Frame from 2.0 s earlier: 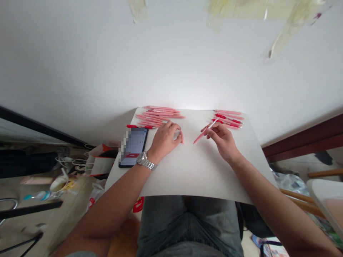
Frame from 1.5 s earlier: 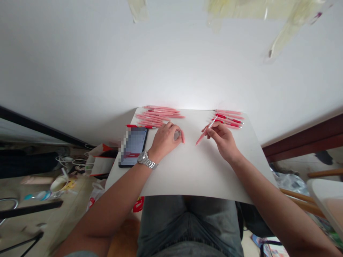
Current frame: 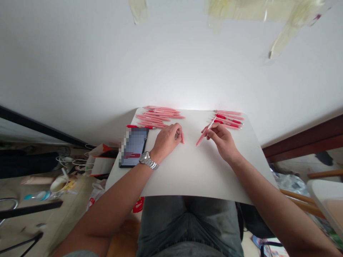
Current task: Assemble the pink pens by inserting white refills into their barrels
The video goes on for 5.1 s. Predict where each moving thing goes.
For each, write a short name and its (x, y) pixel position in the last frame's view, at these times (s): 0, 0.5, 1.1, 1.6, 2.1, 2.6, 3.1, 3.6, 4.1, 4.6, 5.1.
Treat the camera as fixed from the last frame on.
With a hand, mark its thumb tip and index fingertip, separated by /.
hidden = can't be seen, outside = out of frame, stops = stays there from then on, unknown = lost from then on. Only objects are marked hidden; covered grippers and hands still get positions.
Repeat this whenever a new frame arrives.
white pen refill: (211, 125) (209, 122) (194, 132) (194, 132) (194, 132) (194, 132) (194, 133) (194, 134) (194, 134) (195, 131) (197, 130)
left hand: (179, 136)/(181, 134) (185, 128)/(181, 127) (187, 129)/(183, 129) (186, 129)/(183, 128) (186, 129)/(183, 128) (186, 129)/(183, 128) (188, 131)/(184, 129) (190, 133)/(186, 130) (191, 133)/(187, 130) (188, 130)/(186, 130) (180, 131)/(181, 128)
right hand: (208, 130)/(209, 131) (210, 129)/(208, 130) (200, 137)/(200, 136) (200, 137)/(200, 137) (199, 137)/(200, 136) (199, 137)/(200, 136) (199, 137)/(200, 136) (199, 138)/(198, 137) (199, 138)/(199, 137) (200, 137)/(200, 135) (202, 135)/(202, 134)

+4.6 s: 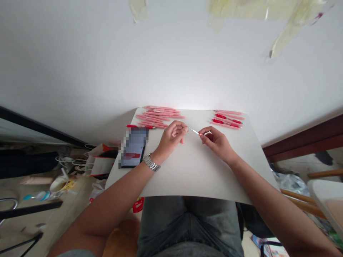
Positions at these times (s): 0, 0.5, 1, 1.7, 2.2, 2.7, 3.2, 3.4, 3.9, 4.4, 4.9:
white pen refill: (195, 131) (198, 130) (198, 130) (198, 130) (198, 130) (199, 130) (200, 130) (201, 131) (203, 131) (206, 130) (206, 130)
short pink pen tip section: (182, 140) (182, 140) (182, 140) (182, 136) (183, 132) (187, 131) (193, 133) stops
left hand: (188, 130)/(186, 130) (180, 131)/(181, 128) (181, 133)/(180, 130) (184, 136)/(181, 137) (186, 131)/(184, 133) (187, 127)/(186, 130) (193, 134)/(191, 133) (194, 135)/(193, 134) stops

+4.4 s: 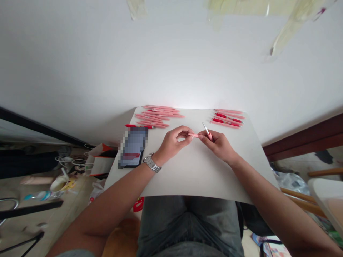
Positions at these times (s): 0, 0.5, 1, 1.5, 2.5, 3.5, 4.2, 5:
white pen refill: (206, 129) (206, 129) (206, 129) (207, 127) (210, 131) (212, 127) (210, 126) (199, 133)
short pink pen tip section: (193, 135) (195, 135) (194, 134) (194, 134) (197, 133) (193, 134) (193, 130) (182, 125)
left hand: (194, 137)/(193, 136) (192, 136)/(194, 136) (195, 137)/(195, 135) (194, 138)/(195, 133) (195, 138)/(194, 134) (193, 136)/(194, 133) (191, 134)/(192, 131) (178, 122)/(179, 125)
right hand: (200, 137)/(198, 140) (200, 136)/(198, 140) (200, 137)/(198, 140) (204, 133)/(198, 136) (201, 137)/(198, 138) (203, 133)/(202, 135) (205, 132)/(201, 134) (199, 137)/(197, 141)

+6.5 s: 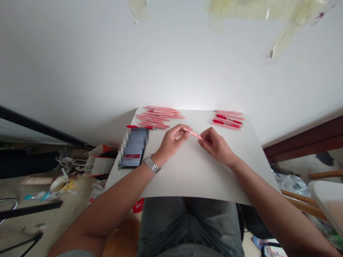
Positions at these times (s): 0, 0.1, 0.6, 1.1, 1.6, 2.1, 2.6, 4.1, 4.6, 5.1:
short pink pen tip section: (193, 133) (193, 134) (192, 133) (191, 131) (189, 130) (189, 130) (186, 128) stops
pink pen barrel: (206, 141) (206, 142) (205, 140) (204, 138) (202, 137) (199, 136) (199, 134) (198, 133) (199, 134) (201, 135)
left hand: (192, 133)/(192, 132) (192, 133)/(192, 132) (194, 134)/(194, 133) (191, 132)/(193, 130) (189, 131)/(192, 128) (188, 131)/(192, 129) (185, 127)/(188, 128) (185, 127)/(188, 127) (185, 127)/(188, 127) (183, 126)/(185, 126)
right hand: (199, 142)/(203, 139) (200, 142)/(203, 140) (200, 139)/(201, 139) (199, 139)/(203, 138) (199, 139)/(200, 134) (201, 135)/(200, 141) (200, 136)/(202, 137) (202, 135)/(200, 139) (201, 135)/(201, 138) (200, 138)/(200, 136)

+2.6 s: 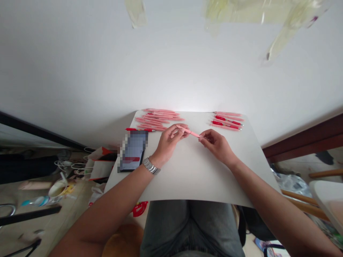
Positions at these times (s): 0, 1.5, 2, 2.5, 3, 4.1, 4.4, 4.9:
left hand: (185, 130)/(188, 130) (185, 129)/(187, 129) (184, 129)/(187, 129) (182, 128)/(184, 128) (183, 128)/(186, 128) (181, 127)/(183, 127) (178, 125)/(183, 127) (178, 126)/(183, 125)

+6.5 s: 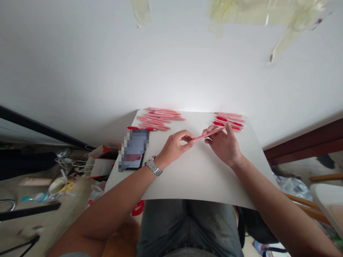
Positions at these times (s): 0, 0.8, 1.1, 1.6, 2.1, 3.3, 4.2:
right hand: (230, 121)/(209, 134) (220, 123)/(209, 134) (222, 122)/(211, 132) (225, 122)/(214, 130) (222, 123)/(214, 131) (223, 122)/(215, 130) (225, 121)/(212, 128)

